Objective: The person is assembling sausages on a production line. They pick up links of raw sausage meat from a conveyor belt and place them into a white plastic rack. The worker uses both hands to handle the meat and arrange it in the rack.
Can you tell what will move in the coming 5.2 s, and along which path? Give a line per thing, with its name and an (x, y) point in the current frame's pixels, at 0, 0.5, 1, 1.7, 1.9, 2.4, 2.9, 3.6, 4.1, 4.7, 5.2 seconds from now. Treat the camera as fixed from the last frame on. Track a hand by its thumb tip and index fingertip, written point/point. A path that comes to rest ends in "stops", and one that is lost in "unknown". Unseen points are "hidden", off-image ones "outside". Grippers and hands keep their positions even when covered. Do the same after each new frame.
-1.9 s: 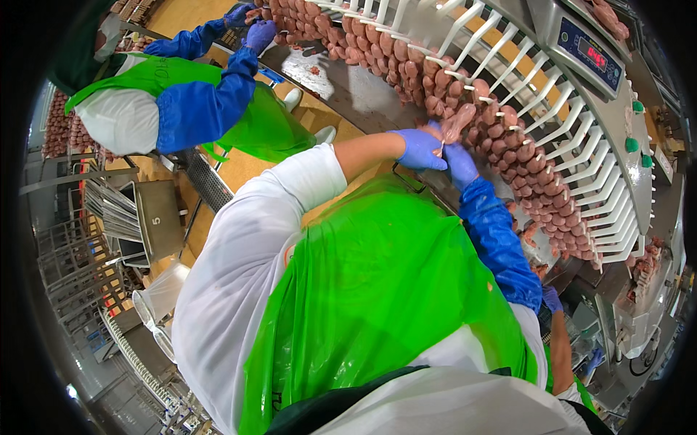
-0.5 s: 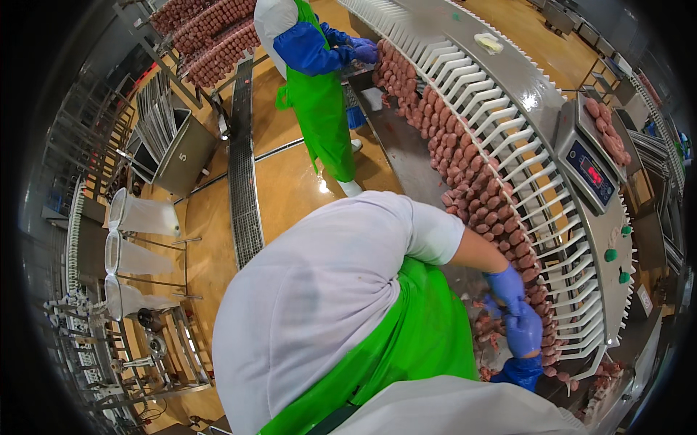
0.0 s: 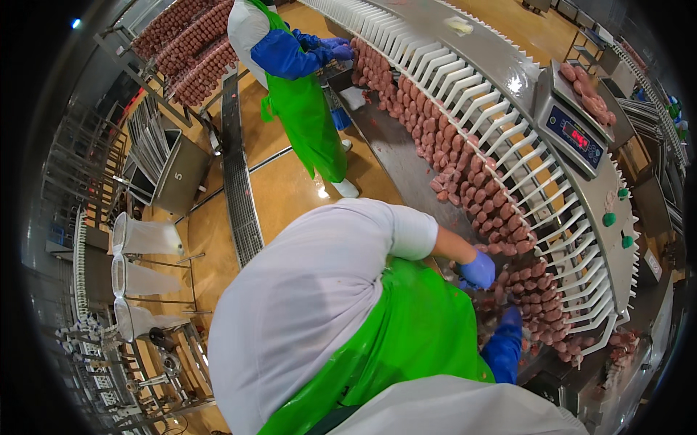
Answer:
string of raw sausage links: (512, 285) (528, 305) (484, 259) (488, 250) (506, 250) (478, 248) (489, 230) (489, 230) hidden hidden hidden
string of raw sausage links: hidden hidden hidden hidden hidden hidden (524, 309) (516, 293) (485, 247) (497, 261) (492, 247)
left hand: (478, 287)/(477, 282) (508, 306)/(512, 305) (470, 272)/(463, 274) (448, 244)/(437, 246) (482, 252)/(476, 248) (470, 253)/(467, 241) (457, 243)/(471, 232) (505, 294)/(499, 297) (487, 242)/(492, 255) (488, 265)/(480, 256) (469, 263)/(467, 257)
right hand: (501, 300)/(507, 299) (518, 303)/(516, 306) (492, 285)/(492, 288) (493, 262)/(490, 257) (491, 258)/(494, 255) (493, 247)/(482, 237) (510, 310)/(516, 307) (515, 304)/(514, 307) (501, 286)/(506, 279) (483, 274)/(479, 273) (481, 254)/(481, 246)

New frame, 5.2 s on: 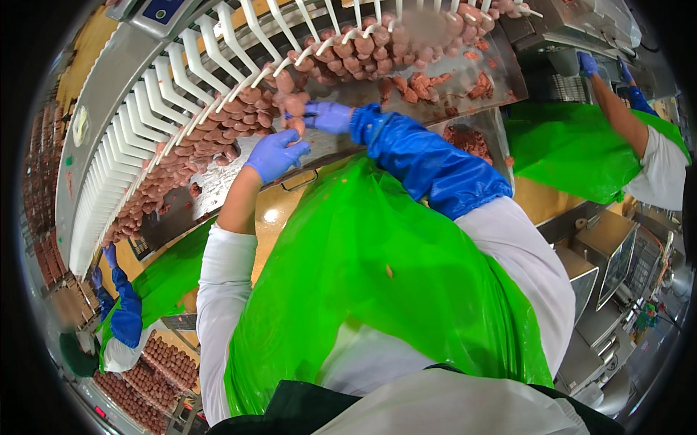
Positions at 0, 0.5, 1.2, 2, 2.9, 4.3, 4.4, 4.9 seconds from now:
string of raw sausage links: hidden hidden (496, 10) (494, 80) (481, 38) (475, 51) (469, 43) (477, 48)
left hand: (305, 147)/(301, 144) (338, 147)/(337, 125) (401, 107)/(399, 92) (488, 77)/(481, 75) (496, 72)/(479, 76) (465, 91)/(467, 85) stops
right hand: (301, 121)/(293, 118) (430, 95)/(435, 86) (496, 24)/(503, 11) (503, 94)/(500, 93) (483, 48)/(477, 41) (492, 51)/(482, 49) (501, 36)/(493, 35) outside

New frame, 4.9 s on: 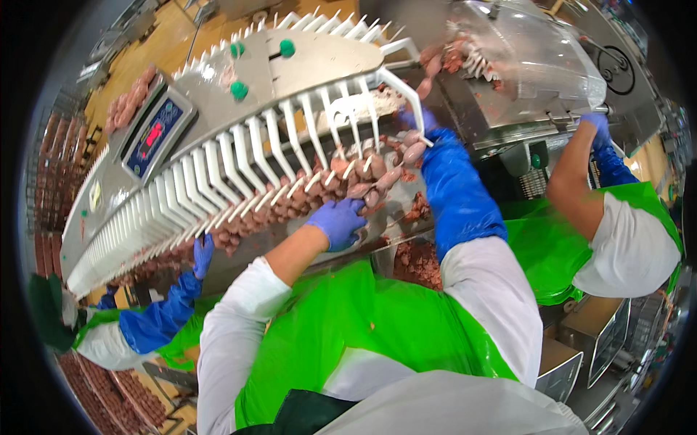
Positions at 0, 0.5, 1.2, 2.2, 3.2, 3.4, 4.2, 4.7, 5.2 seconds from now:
string of raw sausage links: hidden (407, 174) (401, 234) (432, 243) (410, 211) (408, 220) (405, 206) (396, 197) (393, 186)
left hand: (354, 240)/(363, 225) (400, 252)/(415, 232) (358, 232)/(355, 226) (413, 216)/(410, 217) (397, 218)/(394, 217) (391, 228)/(385, 231) (403, 224)/(412, 217) (377, 193)/(374, 177) (365, 167)/(373, 162)
right hand: (397, 108)/(397, 108) (380, 237)/(377, 224) (440, 260)/(440, 259) (467, 259)/(468, 253) (423, 223)/(415, 197) (424, 224)/(414, 198) (425, 214)/(413, 192) (415, 219)/(406, 200) (401, 219)/(395, 200)

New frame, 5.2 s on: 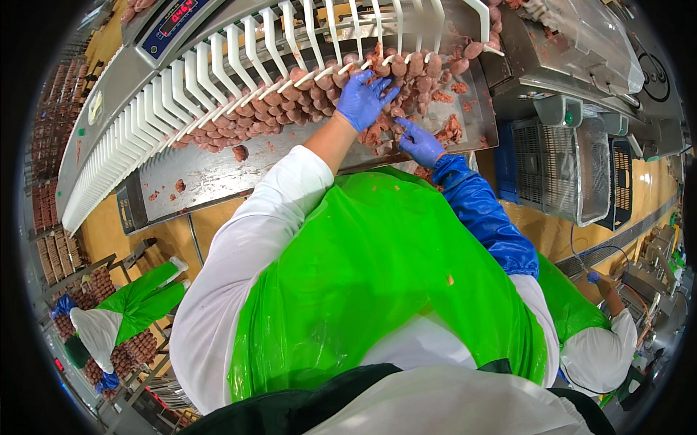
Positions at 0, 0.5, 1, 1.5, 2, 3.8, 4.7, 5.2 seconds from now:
string of raw sausage links: (399, 103) (393, 130) (354, 119) (364, 99) (378, 78) (381, 92) (374, 92) (369, 88)
left hand: (368, 76)/(379, 72) (320, 138)/(322, 123) (375, 137)/(382, 121) (374, 94)/(369, 96) (367, 108)/(366, 92) (356, 92)/(364, 92) (358, 95)/(363, 97) (355, 94)/(352, 91)
right hand: (402, 142)/(399, 121) (422, 170)/(414, 148) (383, 132)/(369, 130) (393, 74)/(389, 66) (364, 108)/(360, 97) (375, 109)/(372, 116) (373, 121)/(365, 115) (382, 119)/(370, 108)

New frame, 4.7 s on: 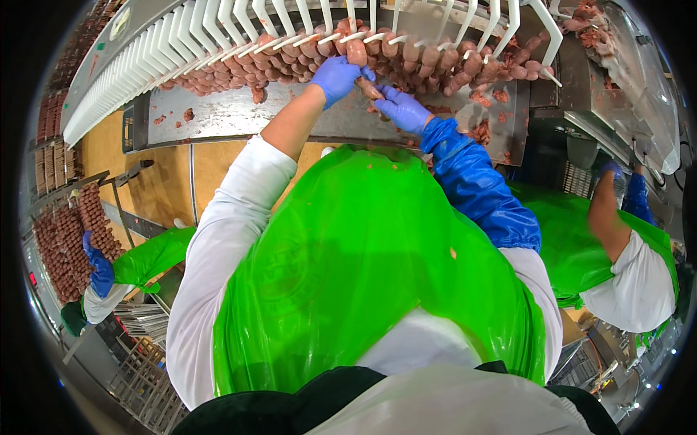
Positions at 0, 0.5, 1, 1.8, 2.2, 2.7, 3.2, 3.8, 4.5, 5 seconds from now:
string of raw sausage links: (364, 74) (355, 68) (306, 78) (366, 57) (366, 57) (366, 57) hidden hidden hidden hidden
string of raw sausage links: hidden hidden hidden hidden hidden (472, 72) (465, 91) (452, 89) (439, 103) hidden
left hand: (364, 71)/(371, 73) (362, 68)/(361, 64) (342, 65)/(341, 68) (284, 104)/(286, 103) (264, 116)/(268, 117) (280, 120)/(283, 120) (284, 119)/(286, 121) (292, 123)/(295, 124) (406, 104)/(408, 105) (373, 112)/(375, 111)
right hand: (375, 102)/(370, 92) (384, 103)/(373, 88) (364, 117)/(356, 113) (450, 84)/(450, 83) (513, 75)/(536, 78) (462, 84)/(456, 80) (455, 108)/(453, 100) (440, 114)/(438, 98) (419, 145)/(416, 138) (484, 77)/(486, 66)

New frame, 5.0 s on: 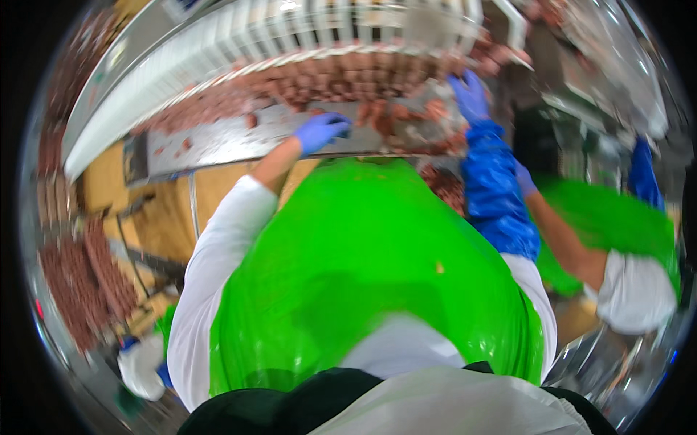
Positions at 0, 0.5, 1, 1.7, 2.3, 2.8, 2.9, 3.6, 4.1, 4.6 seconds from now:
string of raw sausage links: hidden (472, 67) (446, 92) (466, 81) (424, 111) (386, 98) (389, 111) (442, 96) (409, 101) (407, 92)
left hand: (346, 126)/(350, 125) (339, 125)/(341, 121) (441, 131)/(435, 142) (455, 105)/(456, 96) (414, 126)/(414, 132) (376, 110)/(389, 120) (380, 126)/(390, 136) (438, 125)/(431, 118) (406, 133)/(396, 128) (386, 130)/(383, 123)
right hand: (452, 78)/(454, 67) (474, 76)/(468, 81) (440, 129)/(443, 124) (447, 112)/(448, 98) (434, 123)/(438, 121) (440, 69)/(436, 65) (431, 74)/(426, 71) (431, 118)/(425, 120) (421, 98)/(402, 100) (418, 90)/(414, 85)

